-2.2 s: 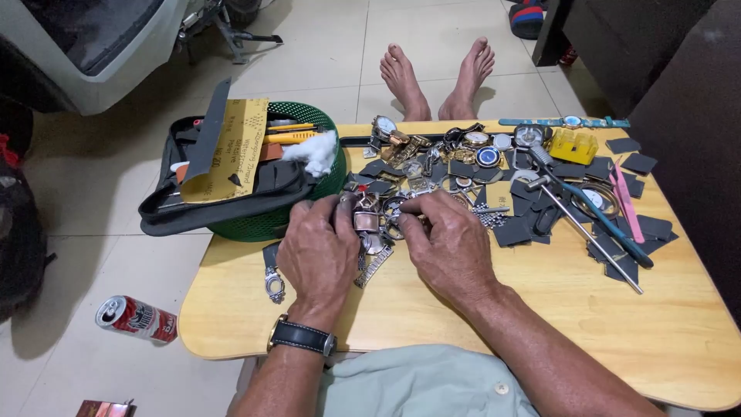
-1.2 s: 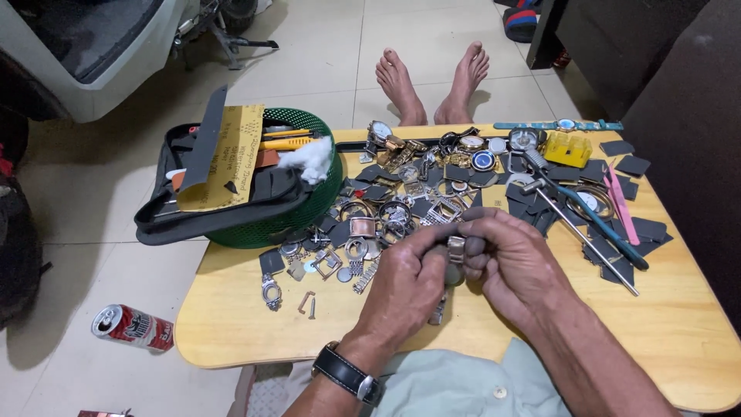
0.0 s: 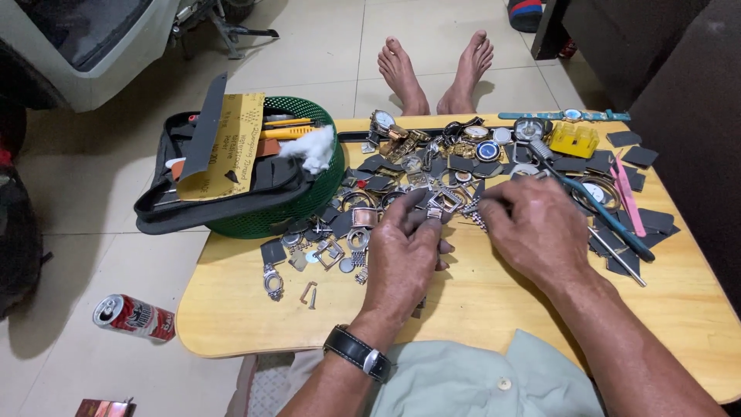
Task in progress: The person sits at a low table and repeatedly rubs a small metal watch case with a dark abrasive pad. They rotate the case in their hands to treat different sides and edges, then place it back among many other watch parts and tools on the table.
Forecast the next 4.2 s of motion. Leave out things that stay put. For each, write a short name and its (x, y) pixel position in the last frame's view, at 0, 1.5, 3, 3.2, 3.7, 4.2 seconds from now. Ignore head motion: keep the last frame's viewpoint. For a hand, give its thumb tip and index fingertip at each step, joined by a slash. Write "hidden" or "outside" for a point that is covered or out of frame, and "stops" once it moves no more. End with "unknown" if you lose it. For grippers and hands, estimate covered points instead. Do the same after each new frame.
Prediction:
silver metal wristwatch with link band: (434, 237) hidden hidden hidden hidden (462, 243)
small dark sandpaper piece: hidden (453, 209) (450, 223) (453, 224) stops
left hand: (430, 224)/(420, 193) (437, 218)/(445, 226) (452, 229)/(455, 228) (446, 231)/(451, 220) (444, 232)/(450, 223) (448, 233)/(456, 233)
right hand: (492, 204)/(487, 198) (494, 221)/(496, 216) (463, 234)/(449, 212) (476, 218)/(463, 206) (459, 221)/(458, 215) (458, 219)/(458, 222)

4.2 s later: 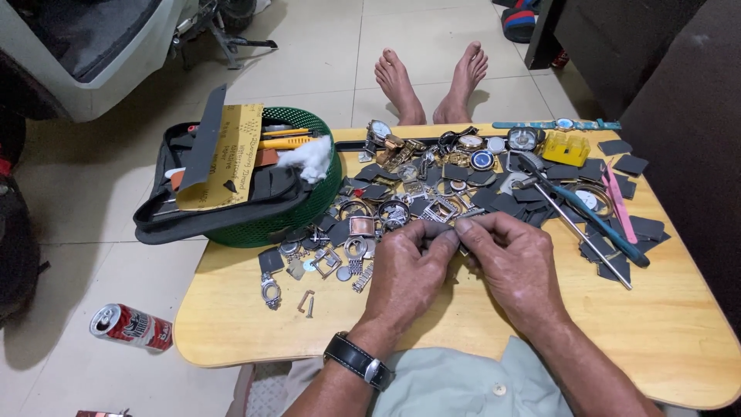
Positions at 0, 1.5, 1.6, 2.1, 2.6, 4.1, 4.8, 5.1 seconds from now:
silver metal wristwatch with link band: (462, 250) (448, 243) (450, 242) (453, 253) (450, 250) (438, 249) stops
left hand: (448, 241)/(456, 240) (438, 243)/(426, 184) (442, 251)/(432, 188) (452, 247)/(461, 245) (450, 249)/(464, 248) (449, 256)/(457, 230) (459, 258)/(444, 209) (456, 257)/(436, 204)
right hand: (458, 227)/(458, 230) (451, 223)/(461, 206) (450, 223)/(464, 198) (466, 213)/(475, 199) (464, 215)/(478, 196) (449, 228)/(455, 204) (451, 221)/(448, 202) (450, 222)/(452, 200)

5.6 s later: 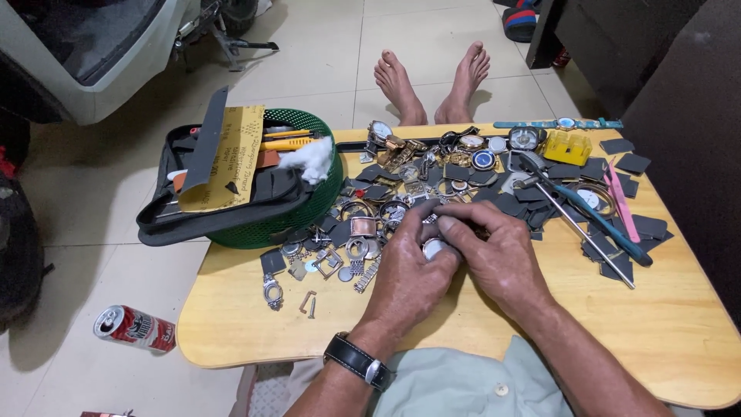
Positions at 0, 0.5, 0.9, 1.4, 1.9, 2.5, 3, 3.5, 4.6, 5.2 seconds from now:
left hand: (448, 254)/(433, 202) (453, 257)/(433, 201) (450, 256)/(436, 206) (466, 255)/(462, 244) (460, 254)/(464, 245) (456, 252)/(466, 241) (456, 253)/(463, 234) (462, 254)/(436, 207) (460, 251)/(449, 210) (454, 245)/(448, 233)
right hand: (438, 227)/(434, 213) (448, 214)/(454, 194) (451, 217)/(454, 196) (461, 203)/(480, 201) (463, 205)/(478, 194) (465, 205)/(468, 188) (442, 225)/(454, 186) (446, 221)/(475, 186) (439, 221)/(459, 209) (451, 215)/(456, 206)

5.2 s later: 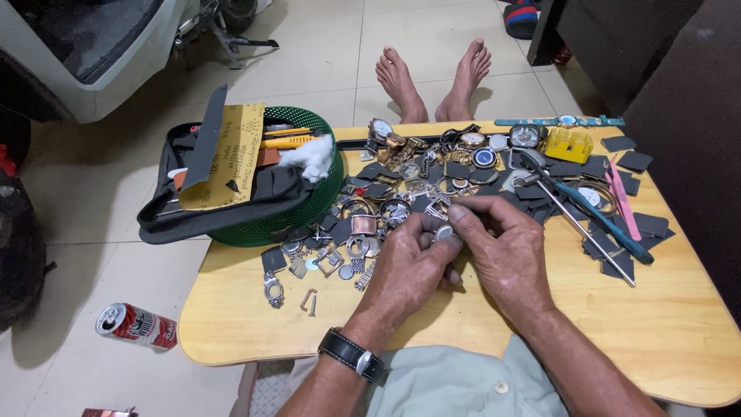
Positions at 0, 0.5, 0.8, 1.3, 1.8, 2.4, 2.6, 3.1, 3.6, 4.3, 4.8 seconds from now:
left hand: (455, 244)/(450, 232) (455, 252)/(458, 233) (463, 252)/(466, 241) (458, 250)/(467, 237) (457, 247)/(463, 232) (459, 253)/(462, 231) (457, 252)/(459, 230) (458, 255)/(462, 233) (464, 252)/(460, 228) (461, 257)/(471, 240) (458, 257)/(470, 241)
right hand: (452, 213)/(457, 205) (465, 205)/(479, 195) (463, 205)/(479, 193) (455, 211)/(462, 199) (459, 212)/(466, 196) (462, 210)/(476, 187) (451, 216)/(469, 190) (459, 213)/(477, 186) (459, 211)/(482, 184) (465, 208)/(485, 187) (460, 210)/(478, 184)

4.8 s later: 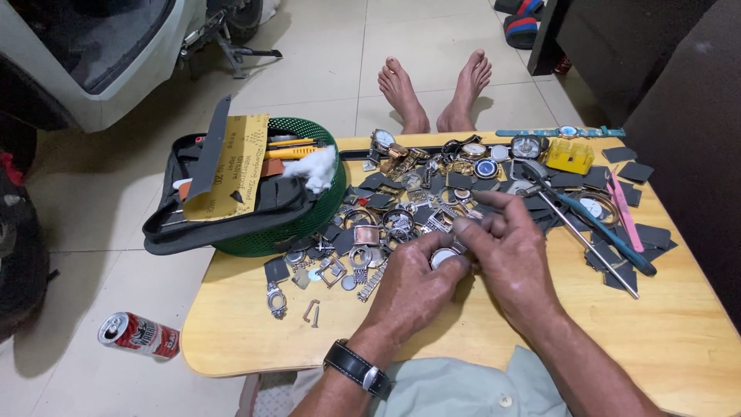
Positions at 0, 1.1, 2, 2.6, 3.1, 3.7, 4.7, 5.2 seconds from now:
right hand: (459, 222)/(477, 196) (453, 224)/(466, 200) (448, 229)/(450, 212) (440, 235)/(452, 207) (444, 225)/(462, 200) (450, 222)/(473, 197) (471, 212)/(483, 197) (469, 215)/(486, 199)

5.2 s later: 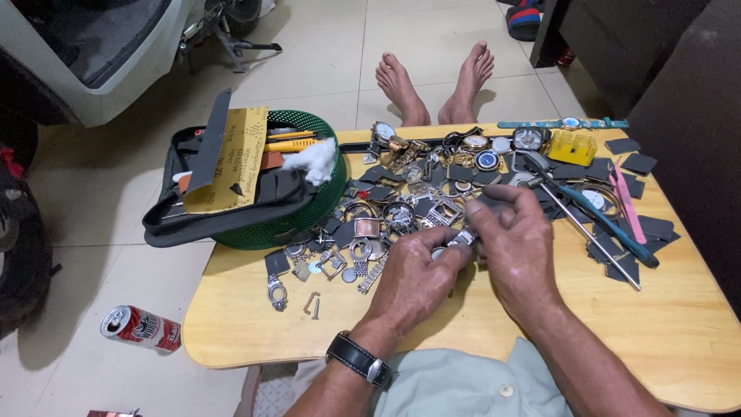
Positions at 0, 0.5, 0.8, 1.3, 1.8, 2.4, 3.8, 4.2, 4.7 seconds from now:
left hand: (460, 254)/(472, 254) (458, 251)/(472, 249) (465, 261)/(470, 240) (456, 258)/(442, 208) (467, 257)/(452, 226) (468, 264)/(464, 237) (461, 263)/(462, 236) stops
right hand: (471, 206)/(487, 190) (471, 207)/(475, 195) (437, 220)/(444, 195) (443, 220)/(456, 195) (455, 211)/(472, 193) (459, 211)/(473, 189) (453, 215)/(472, 194) (472, 201)/(487, 189) (467, 211)/(483, 191)

